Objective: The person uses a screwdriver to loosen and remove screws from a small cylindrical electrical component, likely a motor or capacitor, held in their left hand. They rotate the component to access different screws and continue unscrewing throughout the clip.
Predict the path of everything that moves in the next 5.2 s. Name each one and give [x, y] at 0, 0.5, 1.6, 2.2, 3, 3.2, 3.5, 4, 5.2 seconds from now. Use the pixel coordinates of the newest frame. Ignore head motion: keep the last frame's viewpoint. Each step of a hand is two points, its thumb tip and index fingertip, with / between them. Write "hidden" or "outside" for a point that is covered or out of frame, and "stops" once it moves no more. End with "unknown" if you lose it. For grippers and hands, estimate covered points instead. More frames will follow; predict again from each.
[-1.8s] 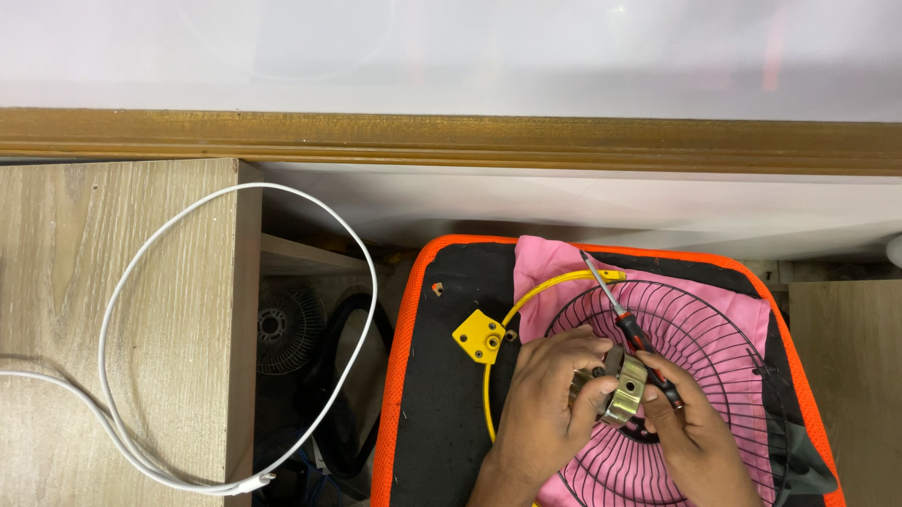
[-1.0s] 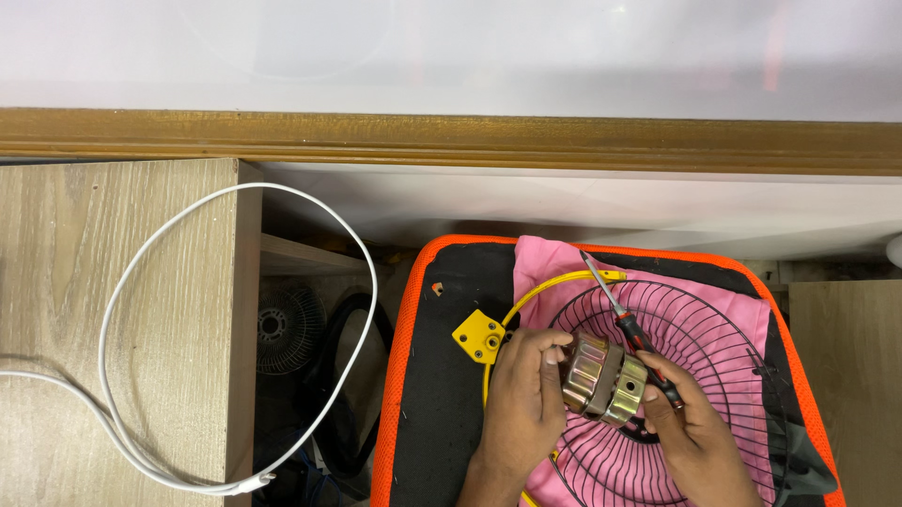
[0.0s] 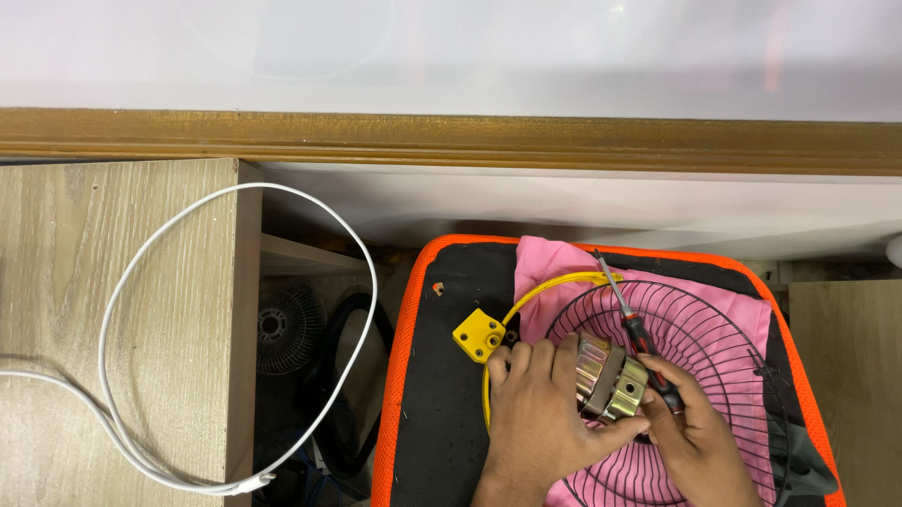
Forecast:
small metal electric motor: [609, 379] [615, 383] [605, 380] [604, 380] [610, 387] [608, 387] [607, 387] [611, 407] [604, 412]
red and black screwdriver: [637, 332] [656, 335] [665, 339] [641, 339] [629, 332] [629, 332] [630, 336] [628, 341] [618, 346]
left hand: [649, 431]/[574, 347] [649, 445]/[578, 344] [601, 388]/[568, 362] [601, 387]/[567, 359] [605, 395]/[576, 362] [601, 388]/[574, 336] [593, 385]/[577, 339] [590, 385]/[570, 339] [619, 476]/[595, 377]
right hand: [641, 401]/[637, 358] [649, 409]/[652, 366] [639, 393]/[643, 374] [643, 419]/[628, 408] [646, 418]/[638, 398] [642, 422]/[636, 400] [642, 416]/[631, 406] [651, 423]/[637, 407] [654, 419]/[637, 408]

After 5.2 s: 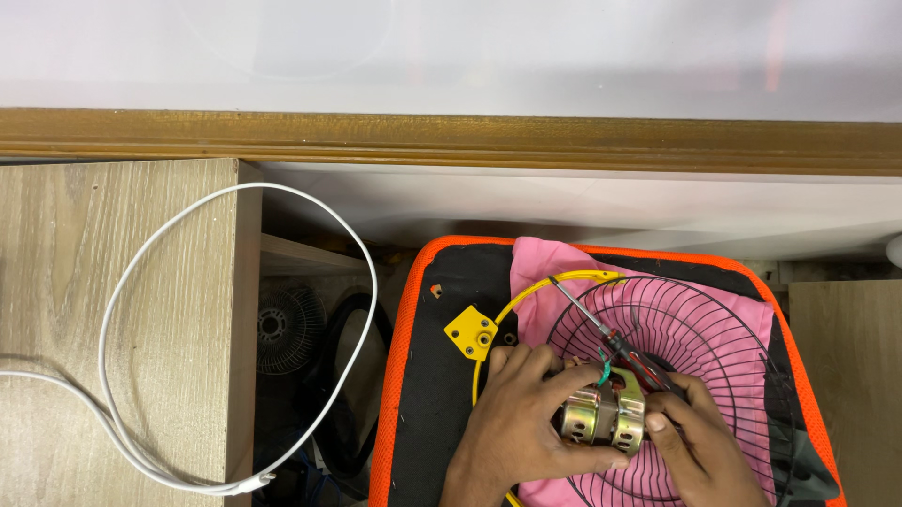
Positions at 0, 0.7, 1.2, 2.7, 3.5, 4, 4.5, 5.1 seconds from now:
small metal electric motor: [605, 411] [619, 418] [612, 397] [613, 388] [612, 382] [616, 384] [618, 394] [618, 404]
red and black screwdriver: [619, 345] [642, 346] [625, 343] [626, 340] [626, 340] [624, 339] [623, 342] [631, 344]
left hand: [619, 475]/[595, 376] [632, 498]/[595, 366] [585, 411]/[584, 360] [631, 419]/[636, 402] [652, 429]/[642, 400] [635, 409]/[624, 393] [633, 409]/[629, 390] [633, 430]/[627, 412]

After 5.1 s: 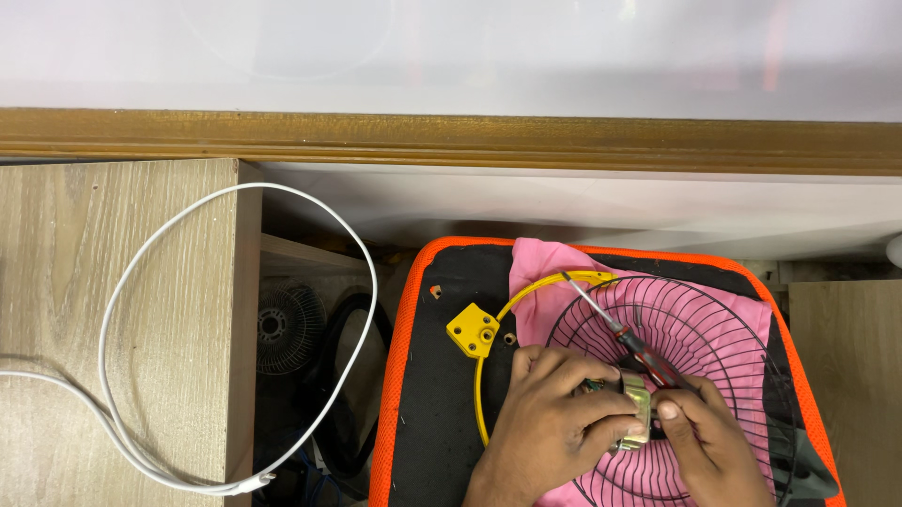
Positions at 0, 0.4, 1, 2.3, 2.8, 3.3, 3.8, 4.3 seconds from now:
red and black screwdriver: [633, 344] [665, 334] [648, 339] [655, 337] [650, 338] [639, 344] [641, 344] [653, 356]
left hand: [636, 430]/[629, 412] [639, 424]/[630, 399] [617, 426]/[637, 402] [637, 428]/[633, 409] [634, 422]/[626, 397] [643, 411]/[632, 383] [643, 409]/[630, 384] [634, 418]/[622, 397]
right hand: [665, 408]/[648, 399] [690, 403]/[670, 379] [691, 399]/[688, 360] [699, 399]/[696, 360] [695, 402]/[690, 362] [685, 405]/[683, 365] [688, 406]/[686, 368] [717, 426]/[709, 383]

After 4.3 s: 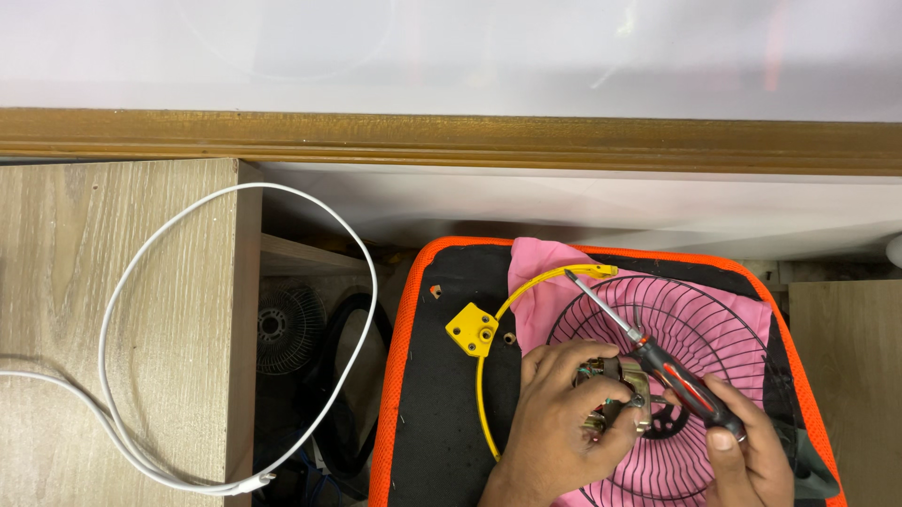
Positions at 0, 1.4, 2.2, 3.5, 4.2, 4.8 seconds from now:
red and black screwdriver: [654, 356] [671, 378] [628, 380] [637, 377] [635, 386] [640, 384]
right hand: [717, 426]/[709, 383] [720, 460]/[730, 420] [678, 440]/[671, 400] [695, 432]/[688, 405] [706, 445]/[704, 414] [713, 444]/[701, 414]

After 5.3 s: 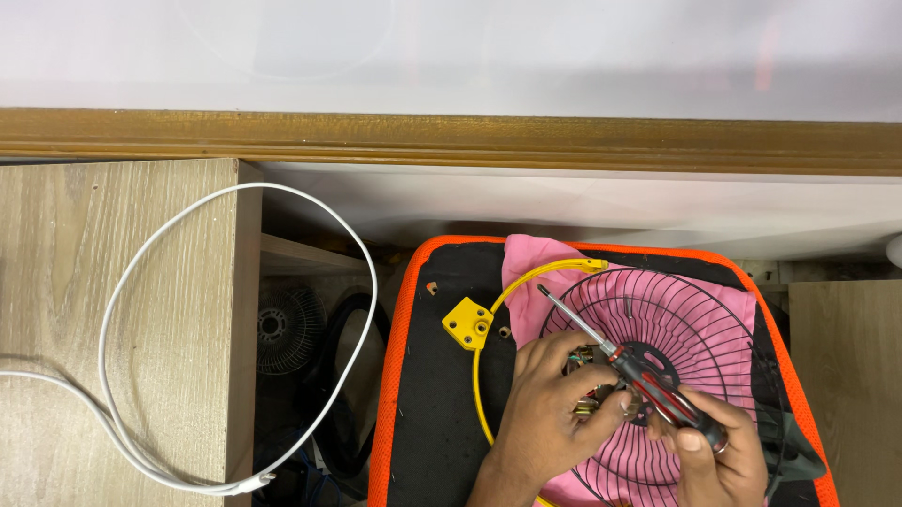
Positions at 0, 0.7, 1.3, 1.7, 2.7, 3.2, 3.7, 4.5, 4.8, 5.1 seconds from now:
small metal electric motor: [598, 384] [598, 390] [601, 391] [608, 399] [610, 399] [599, 381] [604, 387] stops
red and black screwdriver: [630, 369] [636, 380] [642, 387] [656, 401] [649, 398] [631, 403] [639, 387] [638, 389] stops
left hand: [626, 403]/[614, 380] [628, 407]/[621, 384] [627, 413]/[619, 390] [630, 438]/[625, 399] [635, 437]/[629, 391] [626, 426]/[617, 384] [612, 405]/[614, 389] [602, 410]/[614, 391] stops
right hand: [688, 428]/[689, 396] [700, 453]/[712, 416] [721, 467]/[721, 426] [731, 487]/[739, 445] [740, 464]/[731, 438] [732, 428]/[710, 413] [729, 432]/[712, 413] [737, 455]/[722, 424] [737, 455]/[717, 426] [732, 444]/[717, 430]

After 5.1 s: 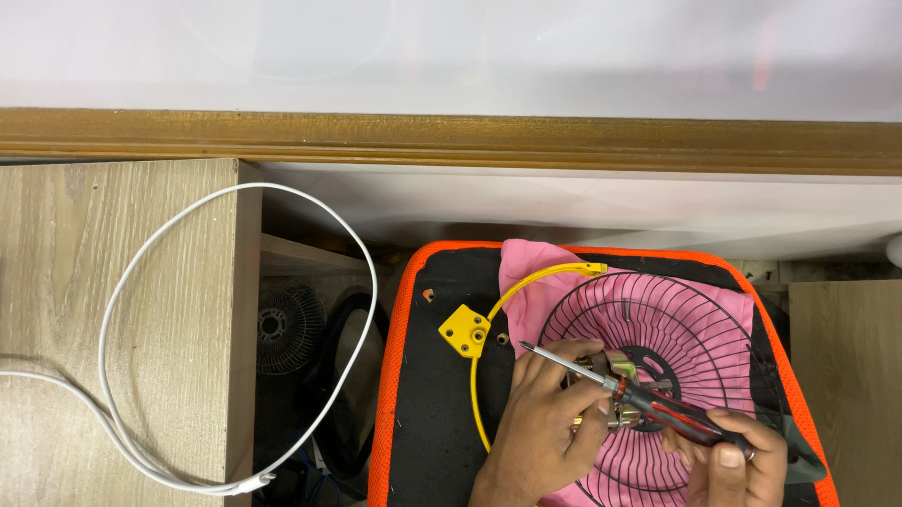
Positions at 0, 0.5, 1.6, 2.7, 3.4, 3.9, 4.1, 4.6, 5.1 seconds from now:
red and black screwdriver: [637, 396] [634, 390] [653, 380] [632, 376] [634, 382] [652, 365] [657, 367] [630, 354] [631, 351]
left hand: [601, 412]/[612, 389] [620, 406]/[612, 390] [625, 401]/[610, 391] [638, 404]/[613, 396] [628, 400]/[619, 381] [644, 425]/[621, 382] [649, 434]/[622, 382] [654, 430]/[626, 376] [652, 436]/[632, 378]
right hand: [732, 446]/[717, 432] [730, 448]/[715, 417] [745, 444]/[730, 423] [707, 436]/[705, 407] [715, 447]/[711, 413] [730, 451]/[729, 416] [751, 436]/[740, 411] [693, 431]/[708, 396] [671, 424]/[691, 396]

